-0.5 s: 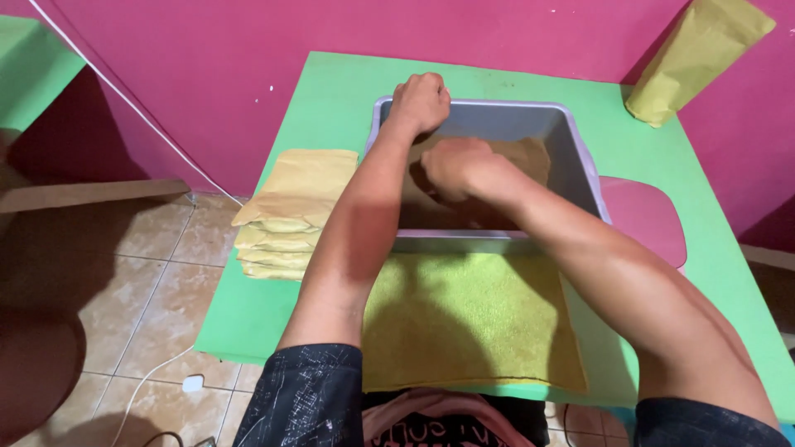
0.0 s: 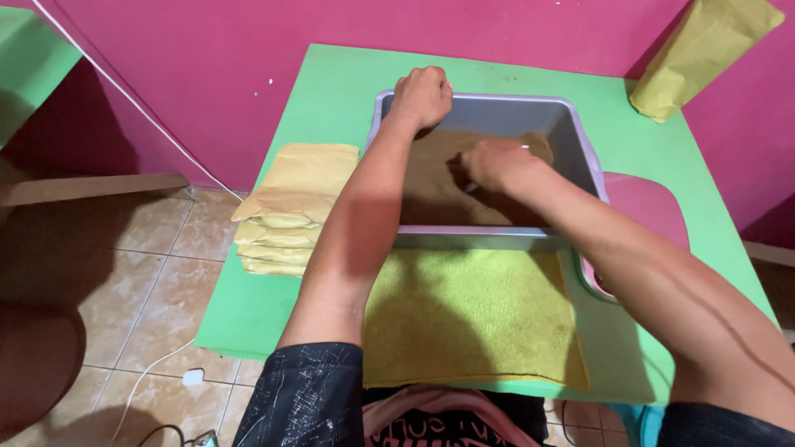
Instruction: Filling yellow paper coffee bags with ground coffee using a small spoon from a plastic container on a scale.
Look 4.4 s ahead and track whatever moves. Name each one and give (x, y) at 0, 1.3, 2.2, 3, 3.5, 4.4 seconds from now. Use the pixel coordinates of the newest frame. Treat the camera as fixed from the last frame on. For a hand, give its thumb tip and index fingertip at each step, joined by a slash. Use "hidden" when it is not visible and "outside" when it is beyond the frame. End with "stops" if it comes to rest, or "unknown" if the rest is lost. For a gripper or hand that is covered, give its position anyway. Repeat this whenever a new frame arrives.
small metal spoon: (489, 174) (520, 165) (486, 167) (449, 174) (523, 161) (529, 170)
right hand: (469, 181)/(476, 184) (488, 182)/(492, 182) (461, 182)/(459, 182) (440, 181)/(440, 186) (489, 170)/(496, 163) (498, 167)/(520, 163)

